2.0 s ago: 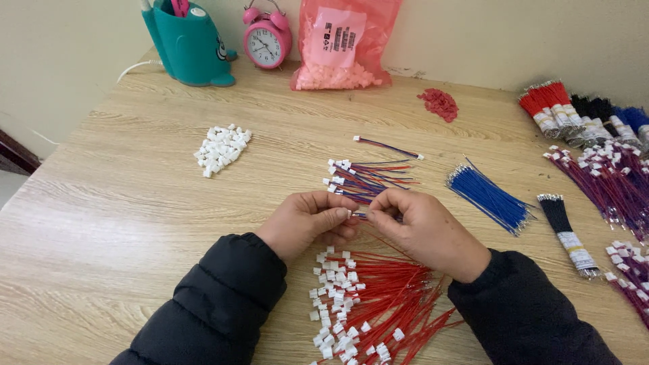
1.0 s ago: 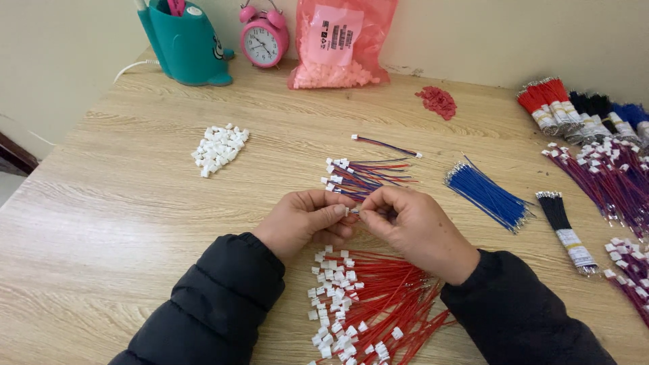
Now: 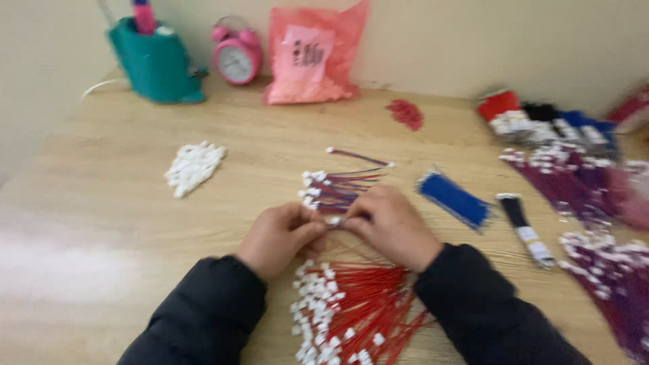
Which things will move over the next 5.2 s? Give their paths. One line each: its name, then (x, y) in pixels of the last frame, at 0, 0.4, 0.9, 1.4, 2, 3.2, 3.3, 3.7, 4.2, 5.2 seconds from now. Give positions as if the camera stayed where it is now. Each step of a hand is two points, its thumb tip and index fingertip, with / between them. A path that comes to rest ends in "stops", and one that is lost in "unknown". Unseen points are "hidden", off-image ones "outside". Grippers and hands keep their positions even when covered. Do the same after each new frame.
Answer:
bunch of blue wires: hidden hidden hidden hidden (466, 175) (445, 133) (434, 135) (356, 209) (367, 217) (358, 195)
red and blue wire with white connector: (340, 221) (345, 198) (337, 190) (337, 190) (337, 190) hidden hidden hidden hidden hidden
red wire with white connector: hidden (355, 250) (355, 250) (355, 250) (355, 250) (355, 250) (355, 250) (355, 250) (355, 250) (337, 223)
left hand: (321, 229)/(322, 224) (330, 239)/(332, 238) (316, 237)/(330, 235) (319, 242)/(326, 237) (315, 237)/(326, 233) (375, 237)/(362, 211) (400, 248)/(374, 207) (352, 226)/(339, 194) (305, 176)/(307, 152) (318, 225)/(319, 221)
right hand: (342, 223)/(345, 219) (336, 200)/(343, 198) (337, 205)/(344, 192) (430, 191)/(449, 176) (462, 179)/(472, 186) (445, 129)/(423, 137) (435, 134)/(412, 144) (354, 213)/(348, 217) (369, 220)/(369, 227) (345, 206)/(342, 207)

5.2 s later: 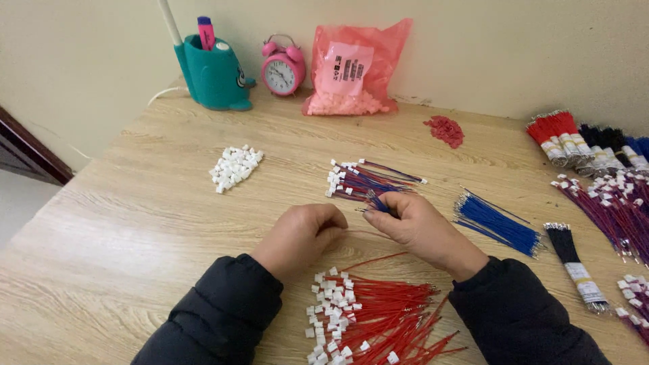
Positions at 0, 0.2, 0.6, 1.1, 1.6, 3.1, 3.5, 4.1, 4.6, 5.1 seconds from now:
bunch of blue wires: (384, 207) (381, 213) (380, 214) (381, 214) (381, 217) (377, 217) (385, 212) (379, 229) (376, 217) (380, 215)
red wire with white connector: (360, 232) (361, 227) (362, 232) (358, 224) (358, 225) (356, 225) (363, 219) (364, 217) hidden hidden
red wire with white connector: (369, 261) (369, 261) (369, 261) (369, 261) (369, 261) (369, 261) (369, 261) (358, 234) (362, 229) (365, 234)
left hand: (342, 232)/(343, 228) (352, 225)/(351, 217) (351, 224)/(351, 222) (343, 220)/(351, 214) (344, 222)/(351, 216) (351, 219)/(355, 216) (343, 214)/(345, 209) (347, 220)/(352, 219) (349, 223)/(355, 219) (351, 224)/(354, 223)
right hand: (370, 216)/(368, 217) (364, 219)/(364, 218) (361, 221)/(360, 218) (364, 218)/(361, 221) (364, 222)/(364, 224) (363, 220)/(362, 224) (376, 214)/(367, 216) (369, 235)/(375, 232) (367, 217)/(363, 226) (369, 216)/(365, 223)

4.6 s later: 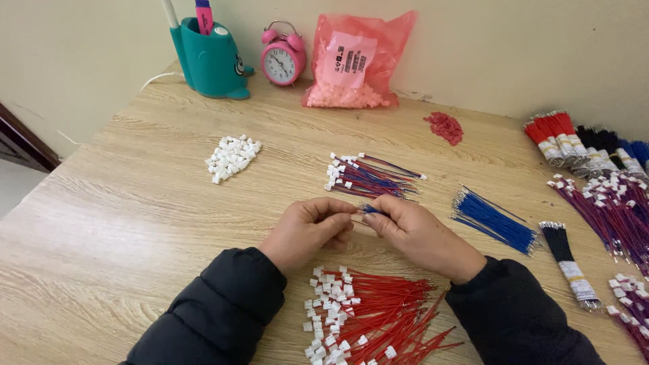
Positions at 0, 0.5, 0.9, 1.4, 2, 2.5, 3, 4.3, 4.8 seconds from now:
bunch of blue wires: (377, 212) (381, 210) (386, 210) (384, 211) (378, 216) (413, 180) (368, 255) (383, 219) (384, 208)
red wire with white connector: (362, 224) (364, 229) (363, 218) (361, 218) (359, 222) (380, 220) (372, 218) hidden hidden
left hand: (350, 218)/(356, 213) (352, 218)/(354, 217) (346, 216)/(353, 209) (348, 218)/(356, 213) (351, 222)/(356, 216) (343, 213)/(350, 207) (338, 205)/(339, 193) (359, 228)/(364, 219) (352, 219)/(356, 221)
right hand: (369, 212)/(364, 220) (370, 211)/(366, 217) (368, 214)/(366, 215) (370, 219)/(368, 218) (362, 220)/(365, 224) (401, 177)/(393, 179) (352, 279)/(369, 270) (363, 224)/(364, 231) (369, 207)/(369, 221)

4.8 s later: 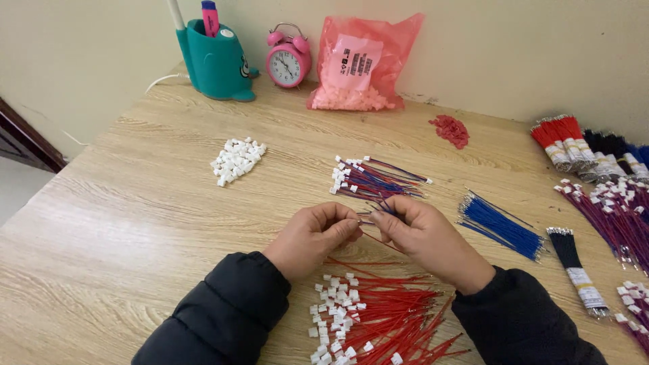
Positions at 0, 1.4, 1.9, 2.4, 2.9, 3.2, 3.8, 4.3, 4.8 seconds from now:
bunch of blue wires: (390, 212) (390, 217) (387, 217) (383, 219) (381, 212) (394, 201) (385, 231) (388, 211) (378, 218)
red wire with white connector: (377, 239) (363, 222) (361, 220) (359, 220) (358, 217) (377, 228) (370, 215) hidden hidden
red wire with white connector: (367, 263) (367, 263) (367, 263) (367, 263) (367, 263) (367, 263) (356, 237) (366, 225) (365, 228)
left hand: (358, 223)/(361, 224) (350, 213)/(356, 215) (348, 208)/(357, 216) (348, 208)/(355, 215) (353, 207)/(354, 215) (345, 198)/(345, 204) (349, 207)/(358, 217) (354, 222)/(359, 216) (359, 225)/(360, 222)
right hand: (375, 211)/(375, 225) (371, 224)/(375, 223) (367, 221)/(371, 221) (367, 224)/(372, 225) (366, 218)/(361, 214) (387, 212)/(377, 207) (373, 239)/(376, 240) (385, 213)/(382, 222) (373, 224)/(369, 230)

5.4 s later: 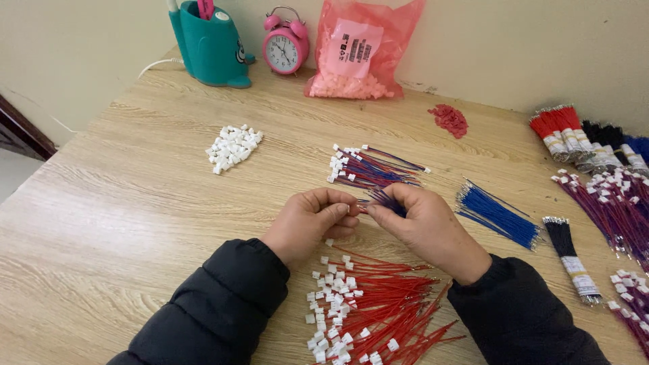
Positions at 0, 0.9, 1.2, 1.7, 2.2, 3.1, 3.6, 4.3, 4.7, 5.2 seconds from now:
bunch of blue wires: (389, 203) (384, 203) (382, 204) (391, 191) (368, 238) (369, 207) (366, 207) (387, 203) (387, 204) (381, 208)
red wire with white connector: (359, 255) (359, 255) (359, 255) (359, 255) (359, 255) (362, 229) (365, 227) (361, 211) stops
left hand: (346, 209)/(354, 203) (349, 210)/(356, 203) (350, 211)/(356, 203) (351, 207)/(355, 198) (341, 201)/(343, 187) (344, 223)/(351, 215) (352, 216)/(351, 211) (343, 209)/(352, 204) (346, 212)/(354, 208) (348, 216)/(357, 210)
right hand: (377, 209)/(374, 208) (371, 209)/(372, 210) (370, 208)/(372, 209) (382, 194)/(374, 194) (359, 251)/(370, 248) (374, 212)/(366, 220) (368, 211)/(361, 212) (369, 213)/(368, 211) (368, 218)/(366, 215) (364, 220)/(364, 221)

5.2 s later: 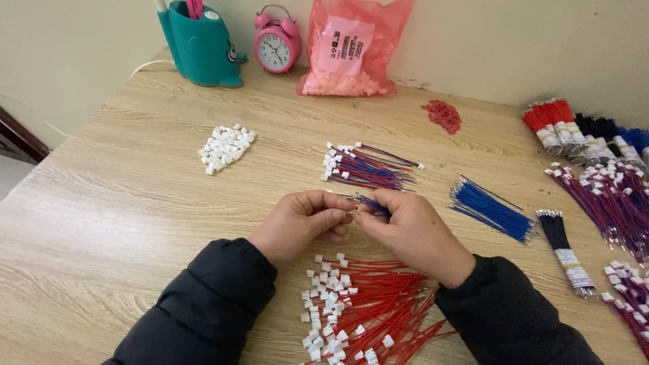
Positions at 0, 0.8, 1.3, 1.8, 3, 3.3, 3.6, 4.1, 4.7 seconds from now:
bunch of blue wires: (374, 205) (373, 242) (376, 226) (369, 213) (382, 210) (383, 210) (381, 210) (372, 209) (367, 249)
red wire with white connector: (354, 213) (364, 206) (366, 204) hidden hidden hidden hidden hidden hidden
red wire with white connector: hidden hidden (359, 238) (364, 230) (357, 214) (356, 214) (355, 214) (353, 212) (361, 207)
left hand: (342, 214)/(351, 208) (335, 196)/(333, 183) (350, 238)/(358, 227) (348, 218)/(351, 214) (343, 214)/(348, 206) (343, 214)/(347, 206) (344, 215)/(348, 207) (349, 212)/(352, 203) (330, 199)/(335, 189)
right hand: (358, 217)/(358, 218) (363, 260)/(371, 253) (366, 242)/(373, 243) (365, 218)/(360, 221) (366, 221)/(365, 221) (366, 218)/(365, 223) (367, 218)/(364, 218) (358, 217)/(358, 218) (355, 264)/(364, 258)

